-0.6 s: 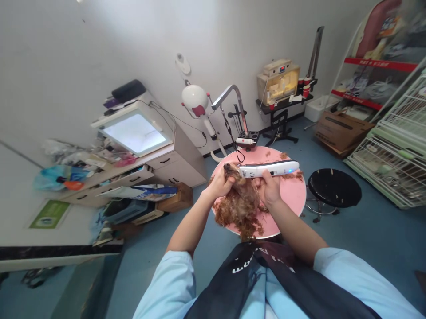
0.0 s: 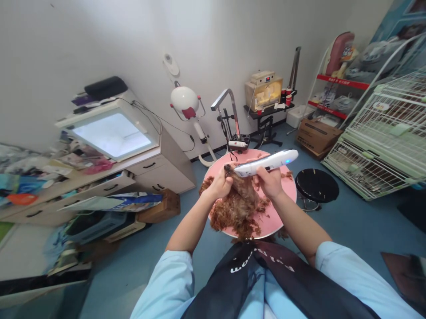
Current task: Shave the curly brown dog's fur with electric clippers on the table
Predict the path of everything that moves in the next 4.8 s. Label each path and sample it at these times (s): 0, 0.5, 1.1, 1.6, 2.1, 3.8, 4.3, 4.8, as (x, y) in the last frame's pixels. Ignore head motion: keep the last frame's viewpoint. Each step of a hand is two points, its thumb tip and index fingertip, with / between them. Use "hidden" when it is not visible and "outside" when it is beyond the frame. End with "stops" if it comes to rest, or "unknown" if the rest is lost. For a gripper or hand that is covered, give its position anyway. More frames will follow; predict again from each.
white electric clippers: (266, 163) (256, 167) (246, 180) (269, 200) hidden (326, 196) (291, 166) (286, 156)
curly brown dog: (238, 201) (233, 203) (228, 204) (225, 209) (230, 201) (236, 205) hidden hidden
left hand: (229, 181)/(237, 171) (221, 175)/(236, 171) (218, 170)/(237, 166) (239, 183)/(256, 171) (255, 177)/(264, 181) (265, 194)/(277, 175) unknown
right hand: (254, 168)/(255, 165) (243, 187)/(241, 168) (239, 191)/(233, 180) (266, 201)/(266, 201) unknown

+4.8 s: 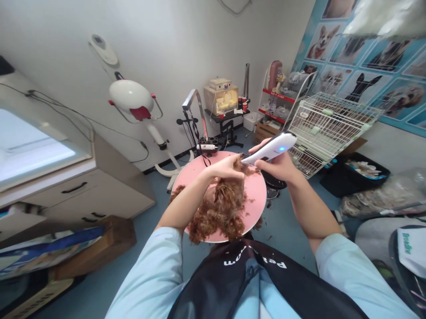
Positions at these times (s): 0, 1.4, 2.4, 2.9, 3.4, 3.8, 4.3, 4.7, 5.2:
white electric clippers: (270, 149) (251, 144) (258, 151) (251, 160) (245, 182) (250, 191) (268, 184) (268, 179) (269, 190)
curly brown dog: hidden (223, 202) (223, 200) (223, 200) (224, 201) (227, 201) (232, 197) (241, 194) (239, 193)
right hand: (253, 168)/(252, 155) (241, 157)/(242, 151) (249, 158)/(252, 152) (242, 168)/(241, 163) (234, 187)/(233, 179) (239, 189)/(241, 180) (253, 186)/(253, 182) (259, 186)/(257, 180) (263, 194)/(261, 185)

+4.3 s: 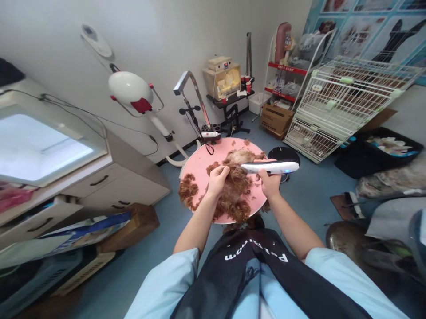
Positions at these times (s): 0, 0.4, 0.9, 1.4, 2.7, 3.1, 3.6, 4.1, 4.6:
white electric clippers: (270, 167) (270, 162) (272, 173) (271, 168) (253, 145) (247, 154) (245, 152) (244, 151) (243, 148)
curly brown dog: (234, 182) (242, 179) (241, 177) (239, 177) (236, 179) (231, 179) (229, 172) (225, 175) (226, 173)
left hand: (231, 167)/(230, 172) (242, 166)/(240, 171) (244, 165)/(242, 172) (243, 171)/(242, 176) (234, 176)/(230, 174) (233, 174)/(229, 176) (230, 166)/(225, 166) (234, 169)/(220, 165) (230, 159)/(222, 159)
right hand: (254, 170)/(254, 166) (260, 170)/(258, 164) (266, 178)/(263, 168) (267, 177)/(266, 168) (253, 149)/(255, 154) (246, 160)/(247, 162) (243, 153)/(243, 158) (243, 152)/(239, 157) (241, 149)/(237, 151)

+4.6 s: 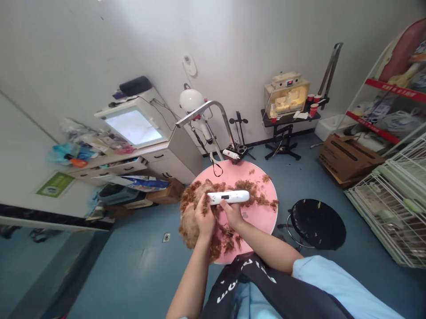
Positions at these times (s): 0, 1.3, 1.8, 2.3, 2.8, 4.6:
curly brown dog: (194, 214) (197, 210) (197, 210) (197, 212) (198, 209) (200, 207)
left hand: (208, 201)/(205, 194) (213, 208)/(206, 200) (212, 214)/(203, 202) (215, 215)/(202, 204) (204, 213)/(200, 208) (192, 214)/(195, 210)
right hand: (220, 199)/(222, 195) (221, 198)/(220, 193) (219, 201)/(217, 198) (217, 207)/(214, 203) (218, 207)/(215, 199) (215, 203)/(214, 197)

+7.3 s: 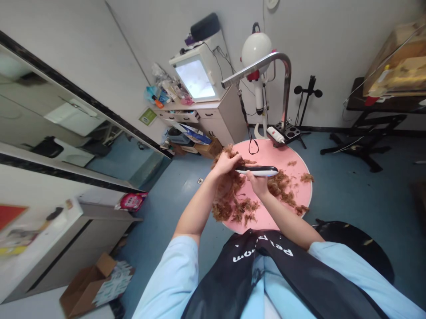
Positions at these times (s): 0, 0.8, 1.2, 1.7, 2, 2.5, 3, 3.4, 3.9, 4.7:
white electric clippers: (257, 171) (243, 165) (236, 162) (231, 180) (239, 185) (259, 175) (261, 175) (249, 182) (256, 183) (241, 206)
curly brown dog: (227, 184) (227, 193) (225, 192) (224, 196) (225, 196) (226, 190) (226, 187) (224, 190) (222, 191) (226, 192)
left hand: (244, 156)/(239, 161) (237, 158)/(234, 162) (238, 159)/(232, 161) (237, 161)/(234, 163) (240, 174)/(240, 164) (236, 168)/(240, 167) (237, 168)/(240, 169) (237, 168)/(238, 171) (234, 166)/(234, 169) (234, 187)/(232, 178)

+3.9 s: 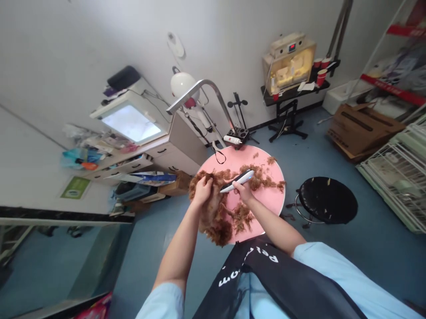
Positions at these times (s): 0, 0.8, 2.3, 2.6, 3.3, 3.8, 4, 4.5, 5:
white electric clippers: (238, 182) (236, 210) (232, 221) (241, 206) (259, 172) (230, 176) (229, 200) (222, 198) (221, 207)
curly brown dog: (212, 207) (217, 208) hidden hidden (231, 194) (230, 194) (230, 207) (229, 205) (226, 186)
left hand: (212, 178)/(213, 182) (221, 198)/(216, 191) unknown
right hand: (230, 186)/(228, 188) (228, 214)/(228, 209) (225, 227)/(228, 219) unknown

